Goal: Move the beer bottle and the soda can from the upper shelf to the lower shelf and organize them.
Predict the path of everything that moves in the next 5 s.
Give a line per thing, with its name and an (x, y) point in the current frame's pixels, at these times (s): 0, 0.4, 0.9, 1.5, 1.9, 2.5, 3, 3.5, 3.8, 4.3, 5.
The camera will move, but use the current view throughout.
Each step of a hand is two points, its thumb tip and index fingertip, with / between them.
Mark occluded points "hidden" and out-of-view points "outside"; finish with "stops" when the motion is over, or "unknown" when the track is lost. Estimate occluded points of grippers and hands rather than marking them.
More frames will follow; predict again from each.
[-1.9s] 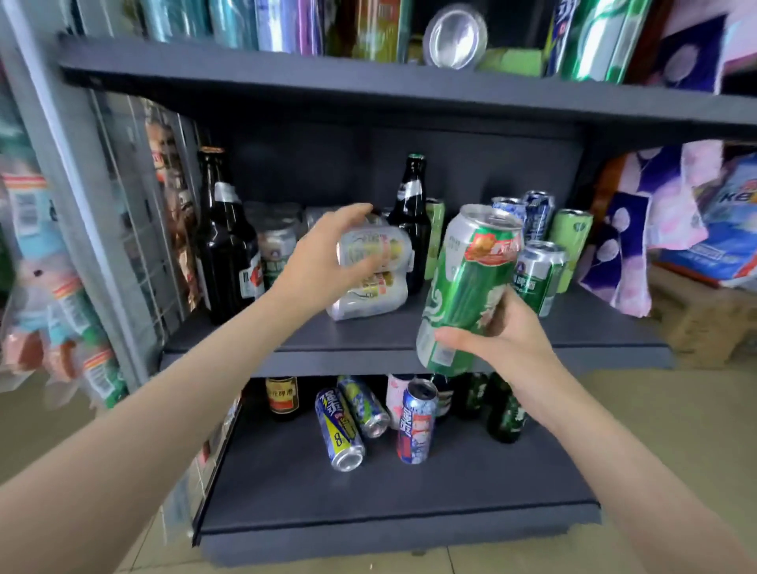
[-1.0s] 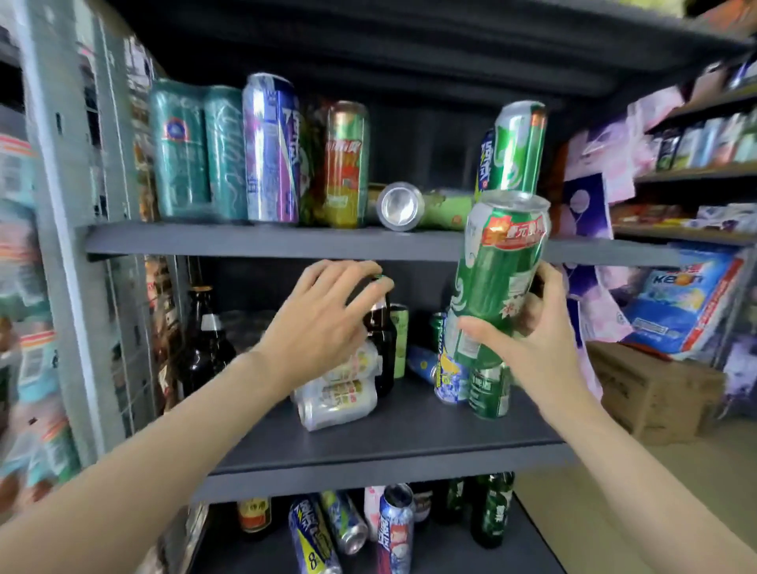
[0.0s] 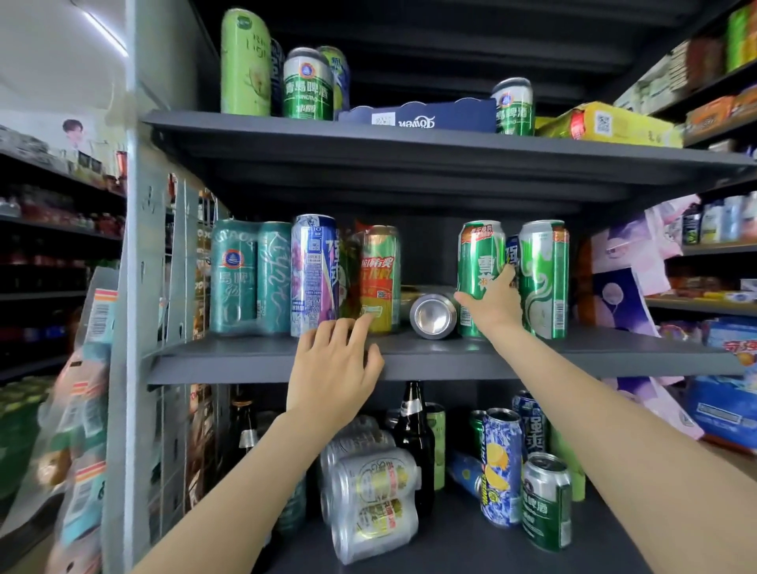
short green and silver beer can: (433, 315) (415, 312) (445, 319) (528, 333) (502, 474) (479, 506) (479, 521) stops
shrink-wrapped pack of white cans: (370, 495) (370, 495) (370, 495) (370, 495) (370, 495) (370, 495) (363, 494) (349, 489) stops
brown beer bottle with green cap: (414, 450) (414, 450) (414, 450) (414, 450) (414, 450) (414, 450) (414, 450) (414, 448) (412, 463) (429, 516) (399, 528)
left hand: (367, 347)/(361, 326) (368, 343)/(359, 322) (361, 339)/(348, 328) (360, 342)/(343, 317) (358, 462)/(365, 420) (350, 549)/(355, 482) (333, 573)/(346, 472) (308, 561)/(328, 468) (301, 558)/(324, 468) (330, 533)/(337, 459) (269, 486)/(222, 454)
right hand: (455, 294)/(506, 268) (395, 326)/(417, 290) (430, 316)/(455, 294) (497, 368)/(570, 353) (470, 511)/(513, 417) (459, 529)/(502, 472) (396, 431)/(431, 407) (398, 446)/(436, 397) (395, 463)/(410, 423) (411, 531)/(420, 477) (383, 570)/(382, 499)

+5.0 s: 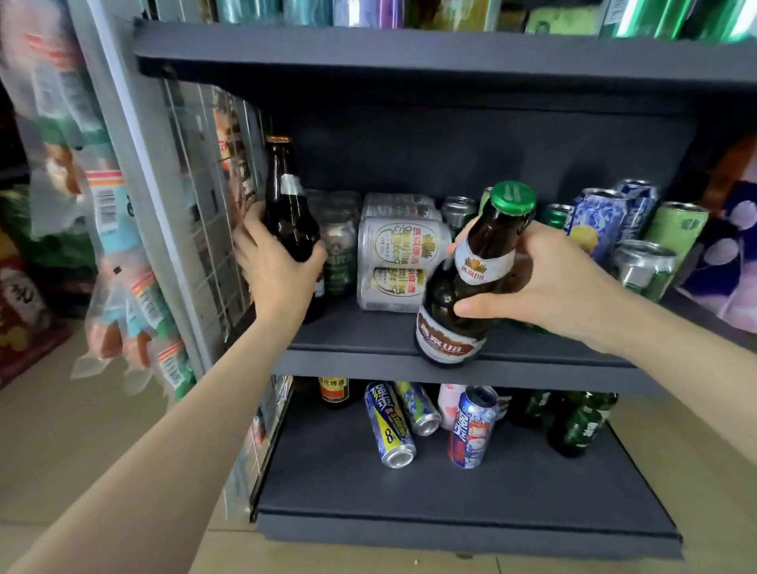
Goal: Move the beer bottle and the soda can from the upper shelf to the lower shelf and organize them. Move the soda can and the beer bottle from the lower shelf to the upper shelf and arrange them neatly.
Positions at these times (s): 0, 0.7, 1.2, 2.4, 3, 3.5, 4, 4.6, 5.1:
brown beer bottle with green cap: (473, 278) (530, 477) (523, 425) stops
blue and yellow lemon can: (389, 424) (389, 424) (394, 425) (379, 544) hidden hidden hidden outside hidden
blue and red lychee can: (472, 426) (472, 426) (472, 426) (485, 535) hidden hidden hidden hidden hidden
left hand: (319, 240)/(263, 202) (399, 452)/(395, 414) (409, 459)/(395, 426) outside/(394, 563) unknown
right hand: (453, 310)/(455, 249) (515, 493)/(515, 443) (508, 418)/(534, 390) (489, 553)/(493, 479) unknown

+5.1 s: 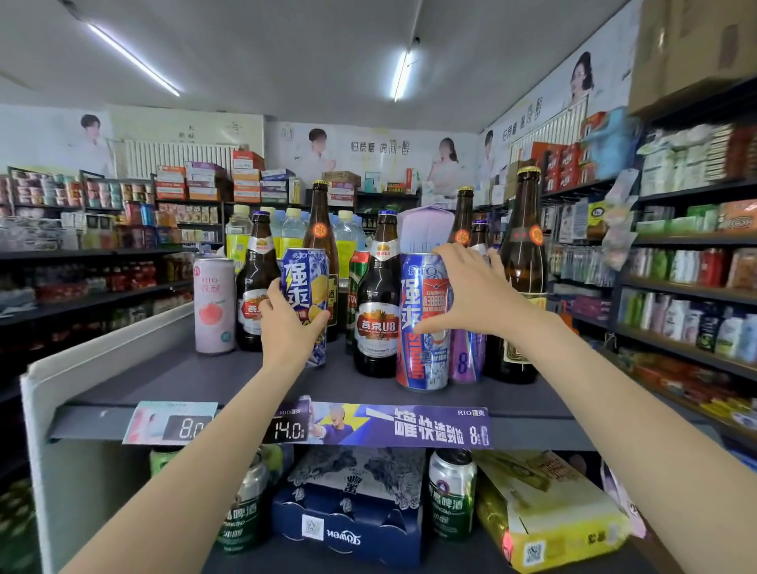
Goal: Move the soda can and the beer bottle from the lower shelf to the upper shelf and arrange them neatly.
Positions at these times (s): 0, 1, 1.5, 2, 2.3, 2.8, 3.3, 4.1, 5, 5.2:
brown beer bottle with blue cap: (380, 298) (373, 297) (364, 301) (256, 269) outside outside outside outside outside outside
left hand: (326, 310)/(275, 277) (398, 337)/(365, 305) (395, 341)/(353, 309) (315, 370)/(248, 279) outside outside outside outside outside outside
right hand: (409, 328)/(428, 257) (424, 337)/(428, 251) (418, 335)/(428, 255) (387, 259)/(402, 196) outside outside outside outside outside outside

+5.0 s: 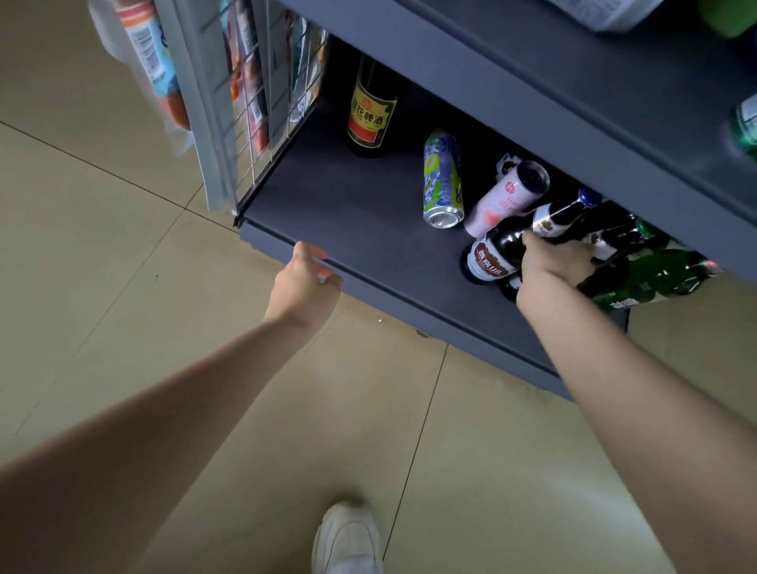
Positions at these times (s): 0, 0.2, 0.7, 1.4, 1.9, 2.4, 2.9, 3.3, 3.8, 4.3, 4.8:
blue and lime green can: (442, 179) (442, 179) (442, 179) (421, 169) (277, 315) hidden hidden hidden hidden hidden hidden
pink peach can: (506, 199) (506, 199) (488, 209) (460, 202) (438, 319) hidden hidden hidden hidden hidden hidden
left hand: (328, 269)/(325, 251) (344, 254)/(343, 232) (418, 214)/(432, 175) (438, 197)/(408, 167) (300, 309)/(289, 258) unknown
right hand: (526, 235)/(561, 244) (448, 224)/(480, 195) (501, 180)/(513, 156) (469, 209)/(472, 169) (452, 321)/(441, 250) unknown

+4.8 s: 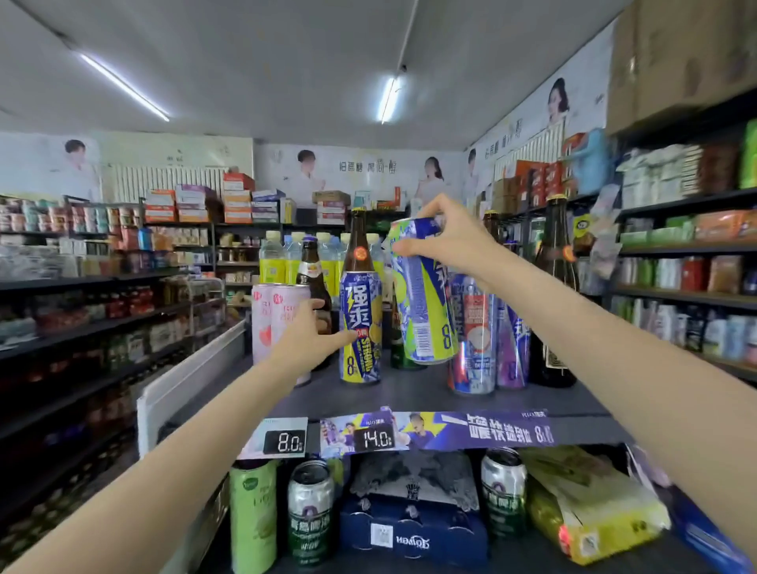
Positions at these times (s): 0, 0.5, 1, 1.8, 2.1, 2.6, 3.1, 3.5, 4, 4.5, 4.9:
blue and lime green can: (422, 291) (426, 324) (434, 329) stops
green Tsingtao can with red top: (402, 353) (402, 353) (402, 353) (390, 317) (391, 322) (386, 335) outside outside outside outside outside
left hand: (358, 331)/(327, 303) (375, 349)/(332, 294) (375, 352)/(336, 294) (367, 347)/(325, 292) (366, 346)/(325, 292) (340, 346)/(321, 310) outside/(388, 571) outside outside outside outside
right hand: (387, 247)/(416, 223) (400, 292)/(420, 260) (412, 294)/(425, 271) (384, 292)/(376, 268) (388, 298)/(372, 271) (375, 332)/(371, 282) (508, 569)/(490, 461) outside outside outside outside

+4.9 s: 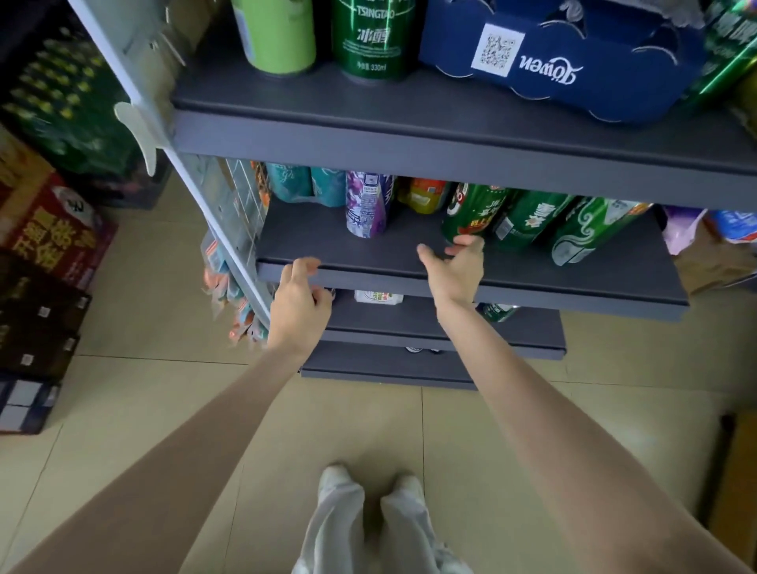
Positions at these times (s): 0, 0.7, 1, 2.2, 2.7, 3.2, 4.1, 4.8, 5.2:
blue and purple can: (368, 204) (409, 270) outside hidden hidden hidden hidden hidden hidden
left hand: (313, 288)/(316, 262) (331, 280)/(328, 240) (521, 61)/(561, 4) unknown
right hand: (418, 245)/(452, 239) (386, 297)/(419, 243) (676, 193)/outside unknown

